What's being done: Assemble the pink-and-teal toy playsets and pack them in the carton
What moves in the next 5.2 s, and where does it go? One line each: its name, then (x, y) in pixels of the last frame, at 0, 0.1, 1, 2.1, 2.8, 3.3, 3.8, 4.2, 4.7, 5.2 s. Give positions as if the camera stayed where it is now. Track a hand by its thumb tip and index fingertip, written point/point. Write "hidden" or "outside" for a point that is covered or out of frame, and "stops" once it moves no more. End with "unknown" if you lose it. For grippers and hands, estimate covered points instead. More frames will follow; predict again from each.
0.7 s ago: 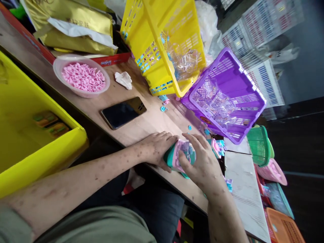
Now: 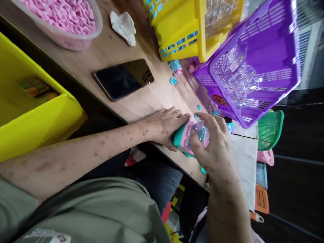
pink-and-teal toy playset: (184, 136) (185, 136) (188, 136) (176, 91) stops
pink-and-teal toy playset: hidden hidden hidden (178, 140) (187, 144) (191, 141) (196, 143) stops
clear plastic lid: (199, 134) (200, 133) (199, 136) (188, 79) stops
clear plastic lid: hidden hidden hidden (230, 72) (224, 67) (217, 142) (211, 143) (214, 145) stops
left hand: (173, 148)/(189, 119) (172, 148)/(189, 120) (174, 150)/(191, 121) (170, 135)/(181, 126) (175, 157)/(191, 127) (183, 156)/(198, 131) (183, 159)/(205, 127) (181, 156)/(197, 129) stops
right hand: (193, 131)/(193, 115) (192, 131)/(193, 114) (207, 118)/(196, 108) (242, 76)/(230, 74) (224, 73)/(227, 57) (225, 151)/(230, 121) (224, 133)/(217, 127) (219, 146)/(222, 128) (213, 143)/(216, 127) (211, 141)/(210, 128)

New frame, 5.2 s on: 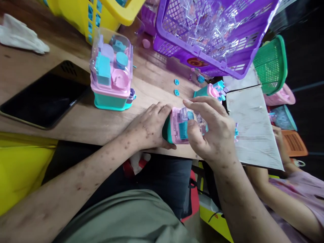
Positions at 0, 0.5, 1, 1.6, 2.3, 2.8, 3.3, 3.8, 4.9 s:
pink-and-teal toy playset: (178, 126) (169, 115) (154, 103) stops
pink-and-teal toy playset: (236, 132) (236, 132) (217, 137) (194, 135) (195, 131) (194, 133) (195, 133) (194, 133) (194, 122)
clear plastic lid: (194, 124) (182, 108) (163, 93) stops
clear plastic lid: hidden hidden hidden (178, 27) (217, 100) (231, 132) (211, 130) (211, 130) (202, 119)
left hand: (172, 146)/(175, 113) (166, 129)/(172, 88) (182, 155)/(198, 127) (180, 147)/(188, 115) (185, 151)/(194, 109) (187, 153)/(192, 113) (185, 149)/(192, 113) (186, 150)/(191, 116) (182, 145)/(187, 116)
right hand: (188, 120)/(179, 105) (188, 95)/(183, 74) (215, 130)/(218, 119) (179, 26)/(175, 32) (225, 94)/(211, 95) (231, 115)/(217, 105) (202, 124)/(199, 106) (201, 128)/(197, 109) (207, 104)/(199, 99)

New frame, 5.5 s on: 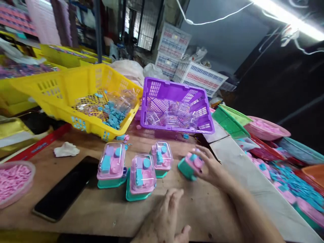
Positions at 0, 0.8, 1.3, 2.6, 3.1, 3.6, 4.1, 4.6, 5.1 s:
pink-and-teal toy playset: (191, 165) (190, 187) (188, 207) hidden (184, 203) (186, 207) (184, 206) (185, 207) (185, 210)
clear plastic lid: hidden (153, 117) hidden hidden (191, 199) (188, 206) (188, 204) (189, 204) (189, 207)
right hand: (195, 171)/(191, 153) (154, 120)/(156, 110) unknown

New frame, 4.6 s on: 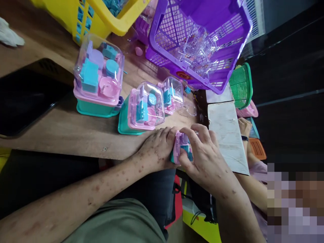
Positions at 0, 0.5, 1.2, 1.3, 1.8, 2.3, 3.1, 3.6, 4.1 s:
clear plastic lid: (187, 146) (187, 148) (188, 147) (188, 148) (196, 145) (197, 152) (190, 148) stops
left hand: (180, 163)/(180, 131) (179, 162)/(181, 132) (179, 163)/(178, 133) (178, 163)/(179, 134) (178, 165)/(179, 132) (188, 173)/(181, 135) (186, 175)/(181, 135) (183, 170)/(181, 136) (183, 171)/(179, 137)
right hand: (182, 149)/(179, 132) (182, 151)/(178, 133) (182, 146)/(180, 130) (182, 147)/(178, 131) (190, 142)/(190, 128) (195, 144)/(187, 131) (189, 146)/(183, 132) (186, 150)/(179, 136) (184, 147)/(178, 131)

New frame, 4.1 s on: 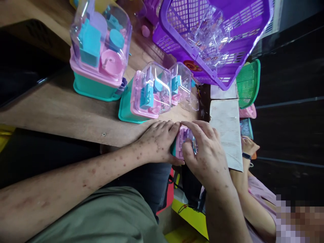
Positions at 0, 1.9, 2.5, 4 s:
pink-and-teal toy playset: (182, 142) (187, 144) (183, 142) (191, 158)
clear plastic lid: (191, 141) (199, 143) (190, 142) (198, 146)
left hand: (181, 162)/(180, 129) (184, 165)/(181, 126) (181, 165)/(185, 125) (199, 160)/(203, 140)
right hand: (186, 139)/(181, 122) (245, 119)/(231, 96) (215, 117)/(189, 112) unknown

